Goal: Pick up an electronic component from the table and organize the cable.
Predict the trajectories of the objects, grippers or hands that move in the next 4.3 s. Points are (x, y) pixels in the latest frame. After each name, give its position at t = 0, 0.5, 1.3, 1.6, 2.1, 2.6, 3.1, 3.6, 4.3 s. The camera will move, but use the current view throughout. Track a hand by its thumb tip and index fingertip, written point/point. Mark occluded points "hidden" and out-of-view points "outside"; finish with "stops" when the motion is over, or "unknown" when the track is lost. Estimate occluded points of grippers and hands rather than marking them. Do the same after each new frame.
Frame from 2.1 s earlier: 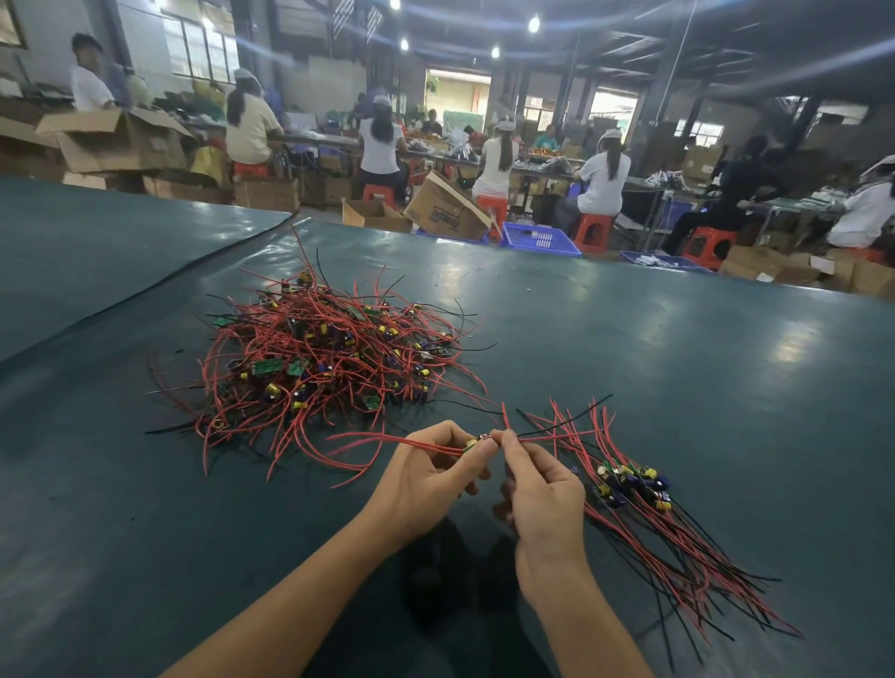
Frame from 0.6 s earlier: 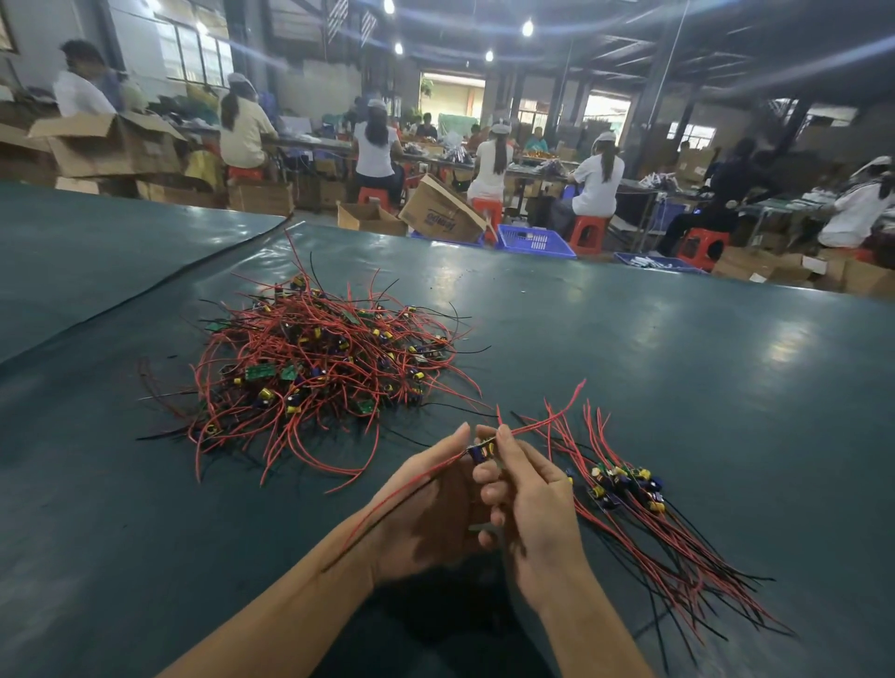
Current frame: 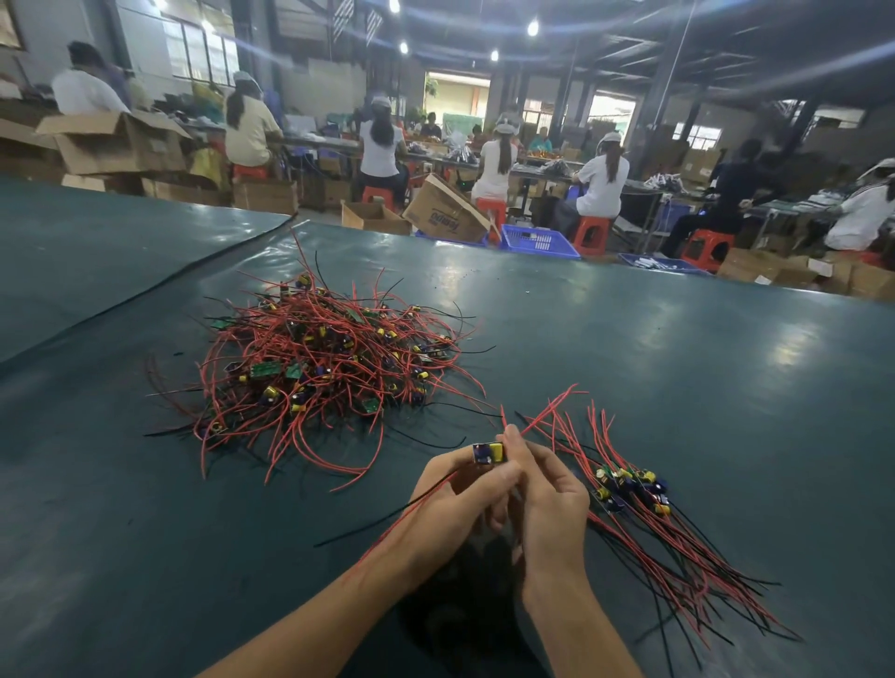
small circuit board with red and black wires: (488, 453) (479, 452) (476, 441) (455, 427) (476, 446) (460, 432) (498, 453) hidden hidden
small circuit board with red and black wires: (369, 405) (369, 405) (369, 405) (369, 405) (369, 405) (369, 405) (369, 405) (375, 415) (382, 425)
left hand: (525, 464)/(519, 490) (497, 440)/(504, 495) (494, 434)/(493, 478) (479, 414)/(482, 455) (499, 441)/(497, 477) (482, 424)/(486, 464) (481, 419)/(503, 454) (405, 427)/(398, 406) (390, 451)/(406, 424)
right hand: (500, 432)/(490, 450) (496, 431)/(489, 442) (575, 419)/(569, 431) (566, 410)/(538, 426) (521, 424)/(502, 430) (578, 409)/(548, 420) (524, 425)/(475, 457) (561, 452)/(556, 449) (543, 439)/(539, 436)

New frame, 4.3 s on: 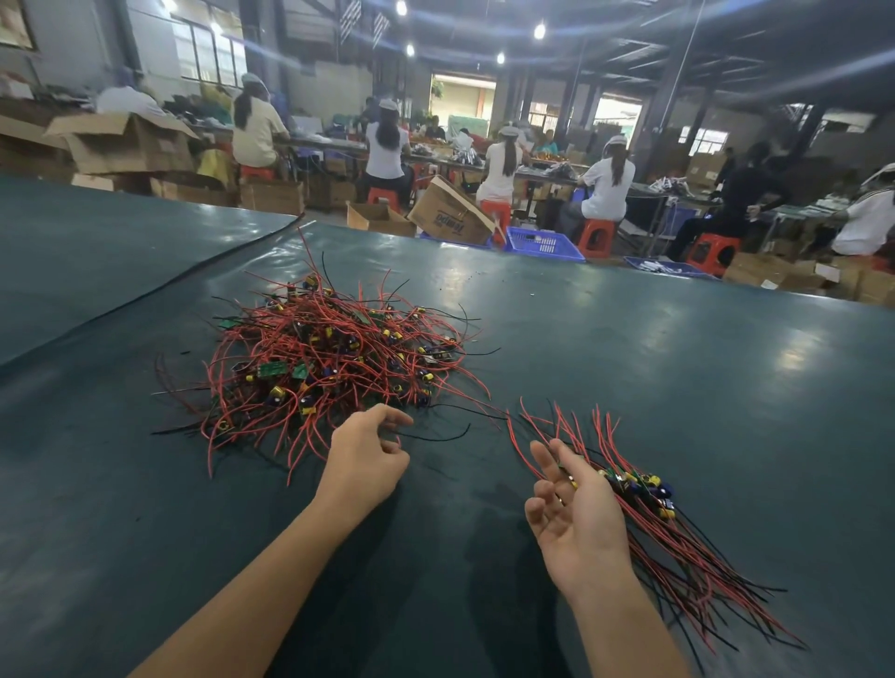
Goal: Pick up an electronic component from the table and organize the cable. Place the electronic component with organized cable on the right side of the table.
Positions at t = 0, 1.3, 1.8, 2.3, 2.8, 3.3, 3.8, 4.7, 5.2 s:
small circuit board with red and black wires: (387, 426) (460, 403) (440, 393) (493, 440) (496, 457) (486, 455) (502, 466) (467, 437) (422, 395)
left hand: (395, 452)/(411, 425) (459, 413)/(459, 399) (426, 389)/(445, 405) (488, 425)/(500, 452) (505, 445)/(498, 500) (502, 435)/(497, 504) (514, 452)/(500, 516) (489, 416)/(491, 467) (420, 377)/(444, 413)
right hand: (548, 442)/(544, 439) (544, 444)/(534, 438) (503, 434)/(475, 450) (507, 432)/(487, 441) (497, 444)/(479, 451) (530, 426)/(514, 433) (513, 431)/(494, 440) (606, 416)/(575, 441) (637, 417)/(547, 410)

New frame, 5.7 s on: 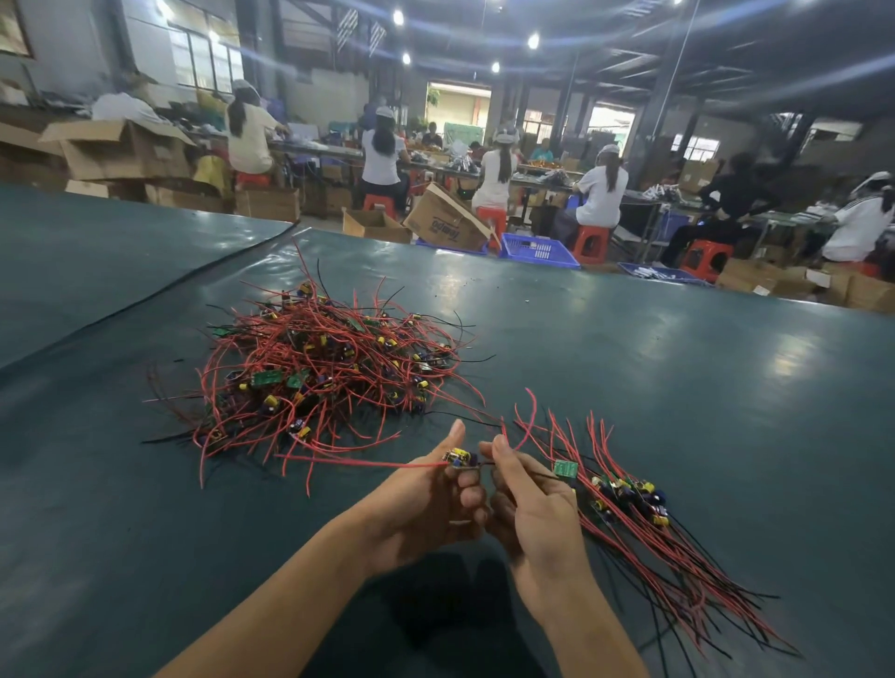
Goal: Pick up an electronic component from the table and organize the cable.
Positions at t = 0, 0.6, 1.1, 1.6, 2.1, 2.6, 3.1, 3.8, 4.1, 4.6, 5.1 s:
small circuit board with red and black wires: (461, 457) (467, 447) (483, 456) (475, 449) (466, 449) (471, 455) (465, 445) (481, 459) (475, 451) (455, 421) (508, 451)
left hand: (460, 429)/(477, 471) (481, 428)/(496, 485) (517, 447)/(509, 488) (491, 450)/(490, 488) (485, 449)/(479, 484) (492, 456)/(486, 492) (488, 446)/(485, 482) (499, 461)/(495, 496) (494, 454)/(485, 490) (462, 417)/(471, 454) (487, 439)/(492, 486)
right hand: (490, 448)/(467, 456) (495, 446)/(491, 441) (500, 441)/(477, 453) (551, 437)/(529, 440) (572, 431)/(559, 421) (598, 438)/(600, 414) (608, 434)/(591, 425) (509, 438)/(489, 447) (601, 434)/(585, 443) (527, 430)/(498, 439) (523, 438)/(477, 488)

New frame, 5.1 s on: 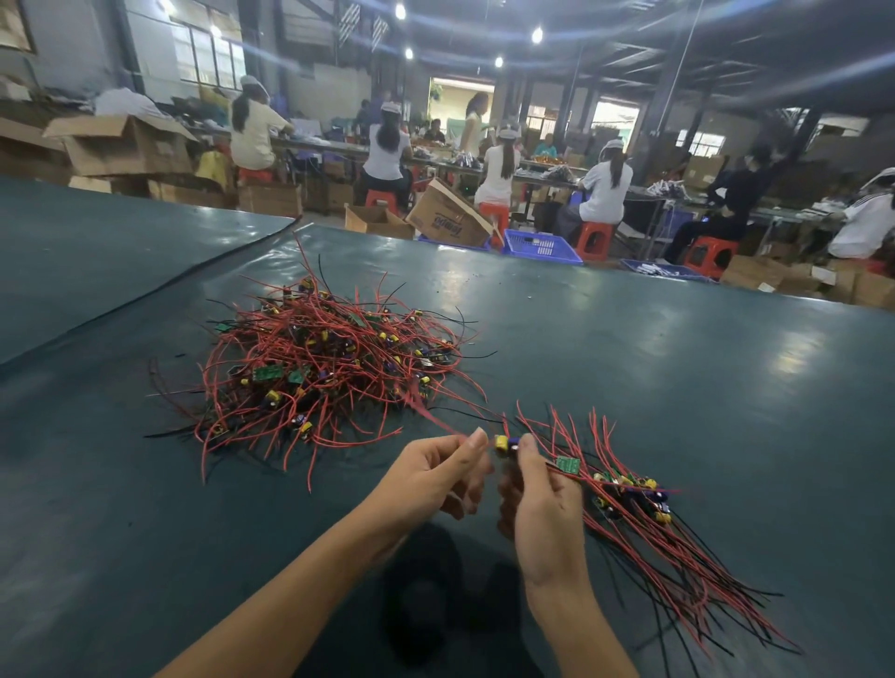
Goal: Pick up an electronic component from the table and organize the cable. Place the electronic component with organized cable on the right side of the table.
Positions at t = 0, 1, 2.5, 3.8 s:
small circuit board with red and black wires: (509, 445) (619, 489) stops
small circuit board with red and black wires: hidden (425, 434) (485, 447) (481, 452)
left hand: (488, 433)/(492, 480) (463, 442)/(472, 426) (478, 436)/(495, 450) (488, 435)/(489, 481)
right hand: (524, 432)/(478, 482) (528, 454)/(513, 445) (534, 428)/(512, 431) (494, 442)/(472, 474)

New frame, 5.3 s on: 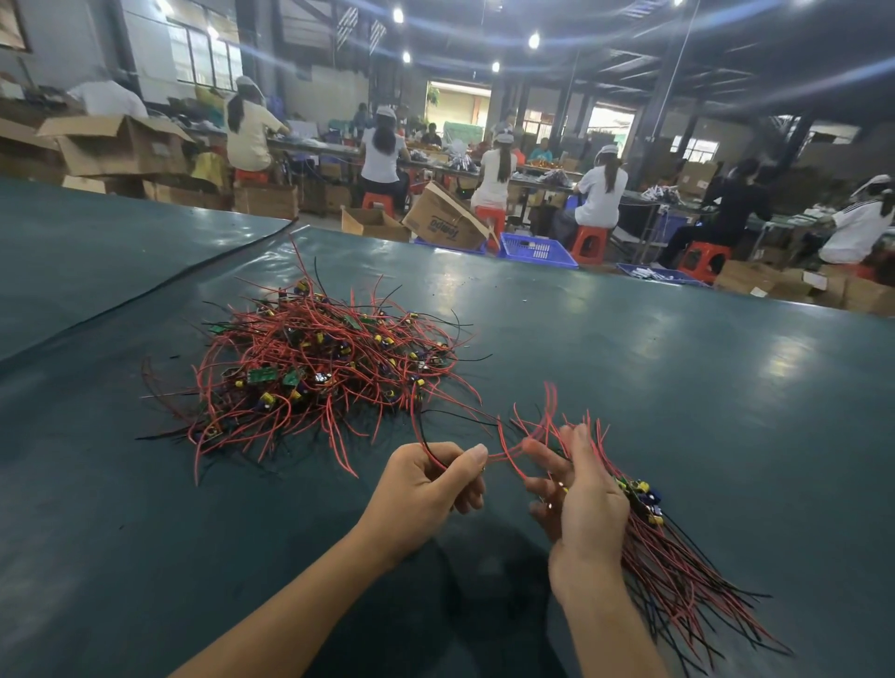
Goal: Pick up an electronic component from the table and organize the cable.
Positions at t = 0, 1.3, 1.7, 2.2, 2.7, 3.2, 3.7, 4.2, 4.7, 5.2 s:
small circuit board with red and black wires: (471, 463) (464, 442) (437, 426) (470, 479) (506, 456) (472, 461) (488, 470) (483, 476) (467, 457) (481, 475)
left hand: (484, 447)/(483, 495) (469, 426)/(474, 459) (440, 401)/(457, 444) (488, 434)/(502, 494) (513, 485)/(507, 498) (472, 428)/(497, 489) (494, 446)/(500, 504) (500, 450)/(486, 512) (479, 431)/(484, 495) (494, 452)/(484, 508)
right hand: (573, 421)/(548, 426) (589, 422)/(573, 438) (569, 420)/(517, 434) (472, 453)/(455, 469) (529, 438)/(513, 452) (494, 446)/(482, 468) (501, 440)/(475, 461) (580, 435)/(559, 436) (497, 430)/(475, 472) (558, 432)/(533, 441)

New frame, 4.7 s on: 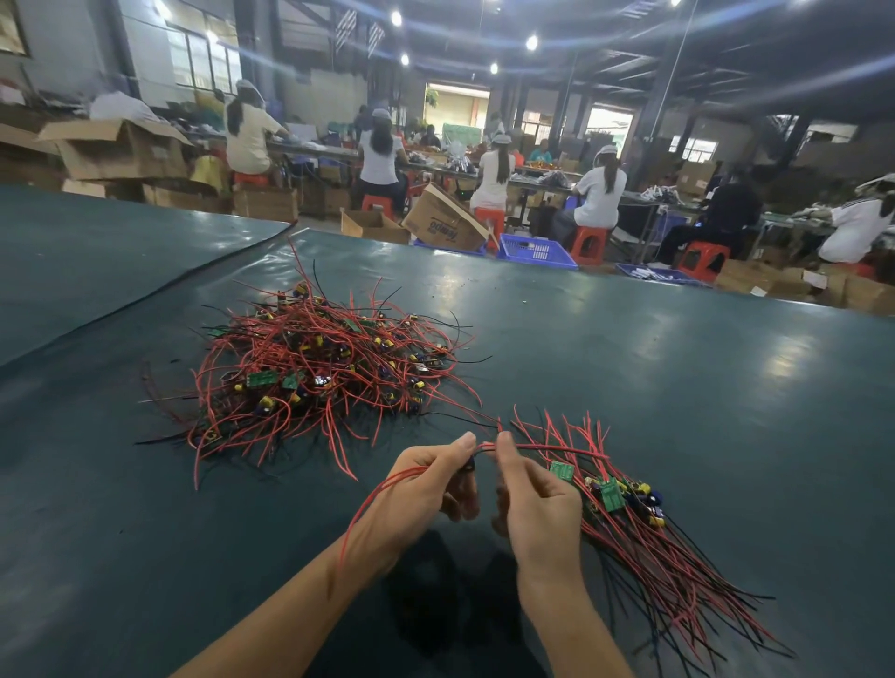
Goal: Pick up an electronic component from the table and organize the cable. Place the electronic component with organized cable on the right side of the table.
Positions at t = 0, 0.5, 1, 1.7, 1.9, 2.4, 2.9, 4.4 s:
small circuit board with red and black wires: (466, 460) (480, 478) (475, 475) (585, 469) (594, 481) stops
small circuit board with red and black wires: (320, 379) (320, 379) (320, 379) (320, 379) (320, 379) (320, 379) (333, 390) (476, 461)
left hand: (478, 433)/(484, 498) (493, 454)/(483, 511) (489, 433)/(504, 501) (428, 409)/(443, 453) (389, 424)/(383, 423) (351, 437)/(341, 413) (360, 425)/(367, 418) (432, 454)/(425, 461)
right hand: (496, 432)/(474, 475) (558, 433)/(533, 443) (485, 436)/(453, 478) (620, 480)/(573, 464) (639, 507)/(583, 477) (573, 468)/(565, 459) (598, 459)/(562, 458) (477, 452)/(478, 466)

